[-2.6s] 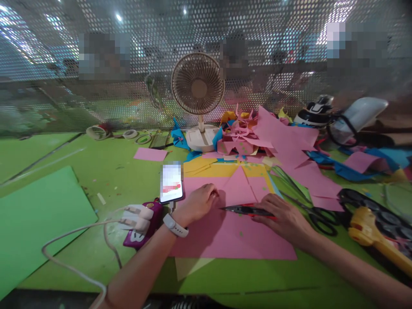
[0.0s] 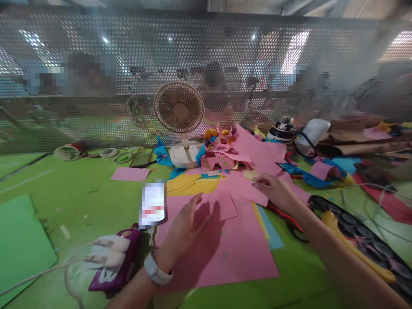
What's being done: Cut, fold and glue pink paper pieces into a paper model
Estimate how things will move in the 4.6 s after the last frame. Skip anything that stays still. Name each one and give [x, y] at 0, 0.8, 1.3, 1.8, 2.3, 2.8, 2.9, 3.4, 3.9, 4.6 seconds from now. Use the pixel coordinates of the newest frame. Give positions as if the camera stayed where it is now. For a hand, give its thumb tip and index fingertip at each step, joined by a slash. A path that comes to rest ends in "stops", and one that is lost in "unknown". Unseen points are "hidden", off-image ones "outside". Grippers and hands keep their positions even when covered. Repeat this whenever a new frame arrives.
folded pink paper triangle: [221, 204] [221, 215] [225, 218] [220, 222] [221, 219] [225, 220] stops
pink paper strip: [246, 189] [264, 182] stops
left hand: [210, 216]/[204, 196] [205, 210]/[204, 201] [225, 235]/[231, 220] [215, 228]/[219, 224] [211, 228]/[218, 220] [219, 233]/[225, 226] [216, 232]/[222, 223] [210, 228]/[221, 217] [220, 233]/[222, 232] [239, 262]/[240, 230]
right hand: [254, 184]/[256, 187] [231, 206]/[229, 202] [230, 222]/[225, 222] [234, 227]/[223, 219] [270, 225]/[255, 218] [244, 234]/[230, 229] [250, 232]/[237, 226] [256, 225]/[243, 220] [246, 230]/[244, 234] [243, 222]/[247, 227]

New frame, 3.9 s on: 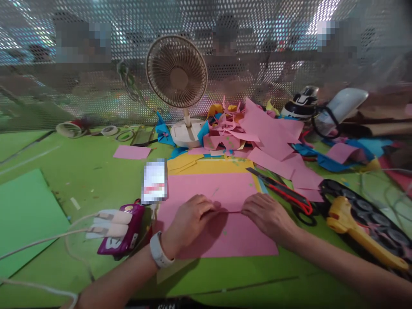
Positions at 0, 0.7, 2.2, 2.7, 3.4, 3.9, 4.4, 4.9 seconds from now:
folded pink paper triangle: [227, 203] [227, 201] [241, 200] [232, 200] [228, 204] [227, 207] [229, 205] [238, 204]
left hand: [219, 213]/[221, 211] [236, 240]/[239, 210] [244, 259]/[239, 209] unknown
right hand: [246, 211]/[243, 214] [243, 203]/[247, 208] [254, 196]/[263, 201] [234, 245]/[233, 204] [252, 240]/[250, 203] [245, 208]/[255, 212] [234, 218]/[249, 219] [261, 208]/[271, 212]

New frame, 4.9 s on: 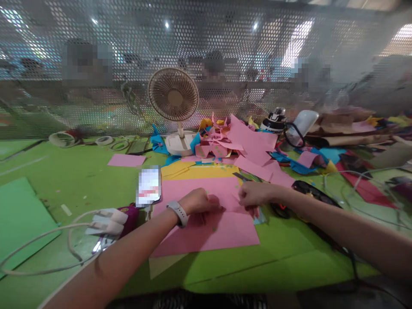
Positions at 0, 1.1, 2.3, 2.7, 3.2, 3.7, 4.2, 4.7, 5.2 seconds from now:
folded pink paper triangle: [225, 202] [212, 207] [214, 200] [215, 196] [218, 196] [219, 197] [223, 197] [215, 195] [216, 198]
left hand: [225, 211]/[209, 217] [196, 213]/[179, 222] [203, 212]/[212, 204] [202, 202]/[205, 202] [222, 232]/[220, 199] [222, 235]/[219, 201] [221, 233]/[220, 200] [220, 233]/[219, 203] [218, 235]/[216, 201]
right hand: [245, 205]/[253, 208] [227, 215]/[239, 217] [231, 209]/[226, 210] [228, 201]/[227, 205] [227, 200]/[228, 204] [228, 202]/[231, 205] [235, 197]/[240, 201] [221, 214]/[218, 192] [223, 234]/[220, 200]

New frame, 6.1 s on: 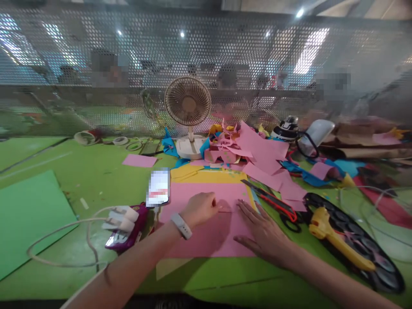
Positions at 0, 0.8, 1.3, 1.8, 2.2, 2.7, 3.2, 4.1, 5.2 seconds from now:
folded pink paper triangle: [226, 205] [227, 206] [225, 204] [217, 204] [212, 203] [222, 184] [218, 208] [219, 224] [218, 212]
left hand: [222, 204]/[215, 207] [223, 210]/[215, 218] [227, 211]/[215, 218] [206, 212]/[194, 217] [197, 201]/[184, 208] [213, 187]/[208, 198] [211, 189]/[208, 200] [220, 204]/[219, 214] [217, 200]/[215, 205]
right hand: [239, 239]/[235, 207] [229, 215]/[242, 219] [225, 211]/[238, 215] [225, 211]/[238, 216] [228, 211]/[232, 208] [230, 196]/[235, 200] [238, 202]/[226, 195] [231, 226]/[225, 224] [226, 229]/[216, 227]

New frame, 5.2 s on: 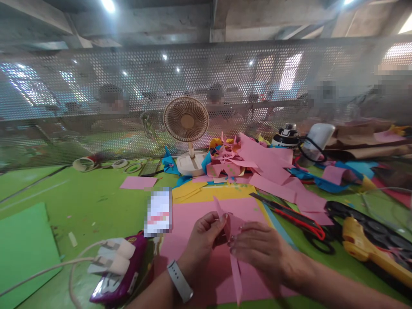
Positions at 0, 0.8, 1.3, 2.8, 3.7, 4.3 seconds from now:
folded pink paper triangle: [232, 236] [238, 226] [230, 219] [233, 218] [234, 218] [231, 221]
left hand: [228, 220]/[226, 226] [240, 229]/[247, 231] [227, 217]/[230, 226] [228, 219]/[228, 222] [227, 216]/[227, 219] [240, 227]/[234, 219]
right hand: [245, 258]/[231, 257] [241, 235]/[235, 212] [247, 219]/[245, 200] [243, 218]/[241, 225] [246, 213]/[246, 229] [245, 215]/[246, 230]

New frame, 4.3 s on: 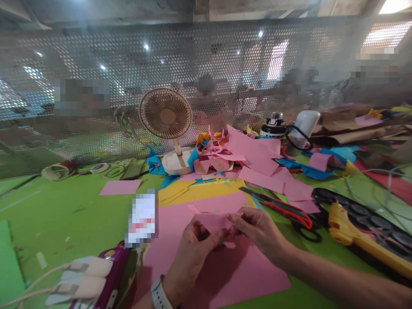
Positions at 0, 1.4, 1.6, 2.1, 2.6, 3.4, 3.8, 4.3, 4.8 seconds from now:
red and black utility knife: [277, 206] [277, 206] [277, 206] [277, 206] [277, 206] [277, 206] [277, 206] [268, 198] [265, 214]
folded pink paper triangle: [217, 223] [221, 221] [222, 224] [222, 223] [211, 212] [227, 215] [208, 197] [210, 200] [215, 203]
black-handled scissors: [300, 228] [300, 228] [300, 228] [300, 228] [300, 228] [300, 228] [300, 228] [300, 228] [296, 218]
left hand: [226, 230]/[221, 221] [225, 234]/[220, 218] [228, 240]/[223, 224] [226, 238]/[221, 222] [215, 227]/[210, 208] [221, 226]/[220, 232] [207, 208]/[204, 207] [205, 208]/[205, 210] [206, 211]/[206, 211]
right hand: [231, 216]/[234, 231] [230, 239]/[231, 243] [231, 245]/[232, 251] [235, 239]/[234, 249] [246, 215]/[245, 224] [233, 214]/[252, 225] [260, 180]/[262, 189] [288, 207]/[281, 199] [304, 218]/[299, 216]

